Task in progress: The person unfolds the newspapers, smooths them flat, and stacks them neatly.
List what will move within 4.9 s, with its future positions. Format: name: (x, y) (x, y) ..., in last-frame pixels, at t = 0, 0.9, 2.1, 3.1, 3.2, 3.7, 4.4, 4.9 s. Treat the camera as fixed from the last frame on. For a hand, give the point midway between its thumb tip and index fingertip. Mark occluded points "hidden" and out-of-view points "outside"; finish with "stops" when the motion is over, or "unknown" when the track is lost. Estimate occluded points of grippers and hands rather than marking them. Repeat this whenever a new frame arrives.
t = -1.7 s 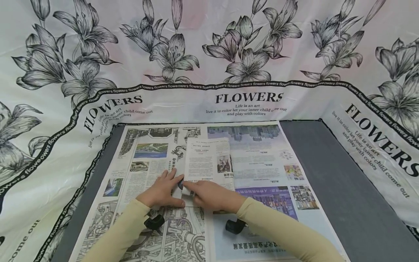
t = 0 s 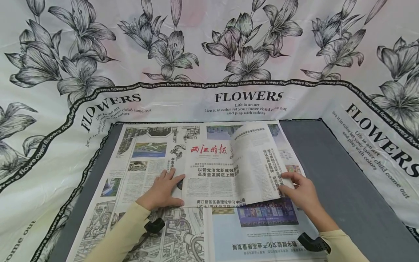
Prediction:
newspaper with red masthead and flower photos: (232, 170) (236, 172) (235, 171) (236, 171) (236, 172) (234, 173) (235, 177) (241, 175)
right hand: (282, 180) (290, 173) (237, 151) (237, 150) (237, 148) (239, 146) (248, 149) (267, 160)

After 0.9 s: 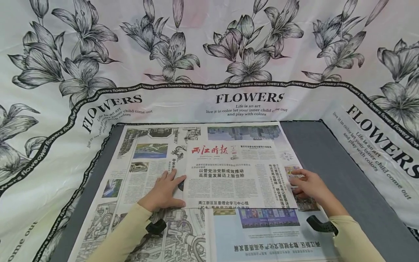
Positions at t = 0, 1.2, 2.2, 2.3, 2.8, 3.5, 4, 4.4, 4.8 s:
newspaper with red masthead and flower photos: (237, 173) (236, 172) (237, 172) (237, 173) (235, 174) (237, 178) (242, 176) (229, 180) (217, 177)
right hand: (292, 174) (238, 152) (238, 151) (238, 149) (240, 147) (249, 150) (268, 161) (266, 171) (260, 172)

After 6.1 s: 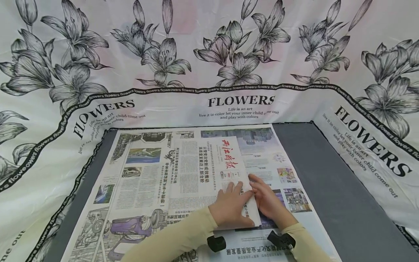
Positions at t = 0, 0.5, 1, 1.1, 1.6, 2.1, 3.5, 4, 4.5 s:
newspaper with red masthead and flower photos: (209, 180) (209, 180) (209, 180) (209, 179) (210, 180) (207, 180) (193, 181) stops
left hand: (256, 206) (254, 206) (248, 194) (246, 191) (233, 173) (188, 155) (117, 189) unknown
right hand: (253, 177) (252, 177) (254, 176) (253, 177) (251, 181) (252, 179) (275, 176) (280, 181) (279, 184)

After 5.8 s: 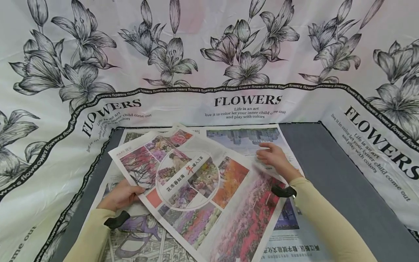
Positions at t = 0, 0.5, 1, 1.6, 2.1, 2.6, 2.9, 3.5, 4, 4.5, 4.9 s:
newspaper with red masthead and flower photos: (203, 189) (202, 191) (214, 187) (226, 186) (222, 188) stops
left hand: (152, 185) (153, 176) (163, 164) (177, 162) (177, 176) (177, 174) (176, 173) (174, 172) (175, 172) (176, 174) (178, 175)
right hand: (262, 147) (243, 148) (260, 166) (278, 176) (273, 186) (281, 161) (228, 169) (174, 200) (175, 198) (179, 193) (185, 193)

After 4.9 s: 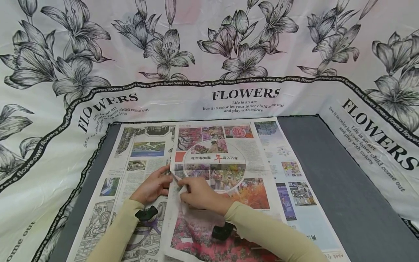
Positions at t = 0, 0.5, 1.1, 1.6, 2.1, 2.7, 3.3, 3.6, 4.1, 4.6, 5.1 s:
newspaper with red masthead and flower photos: (221, 183) (221, 184) (228, 182) (224, 179) (206, 177) (208, 181) (208, 184) (207, 184) (207, 184) stops
left hand: (177, 170) (177, 173) (172, 169) (117, 164) (96, 176) (103, 180) (106, 182) (105, 183) (104, 182) (103, 179) (104, 176)
right hand: (183, 187) (195, 170) (247, 132) (319, 122) (304, 170) (311, 184) (312, 188) (311, 190) (310, 189) (311, 187) (311, 185)

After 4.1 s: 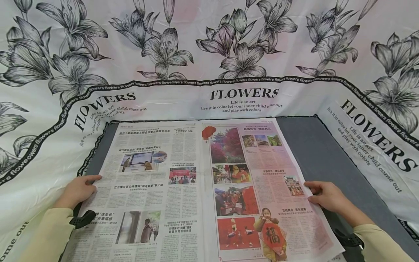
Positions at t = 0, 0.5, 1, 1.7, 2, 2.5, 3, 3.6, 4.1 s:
left hand: (101, 181) (100, 178) (100, 175) (101, 180) (100, 181) (100, 181) (134, 163) (197, 175) (160, 176)

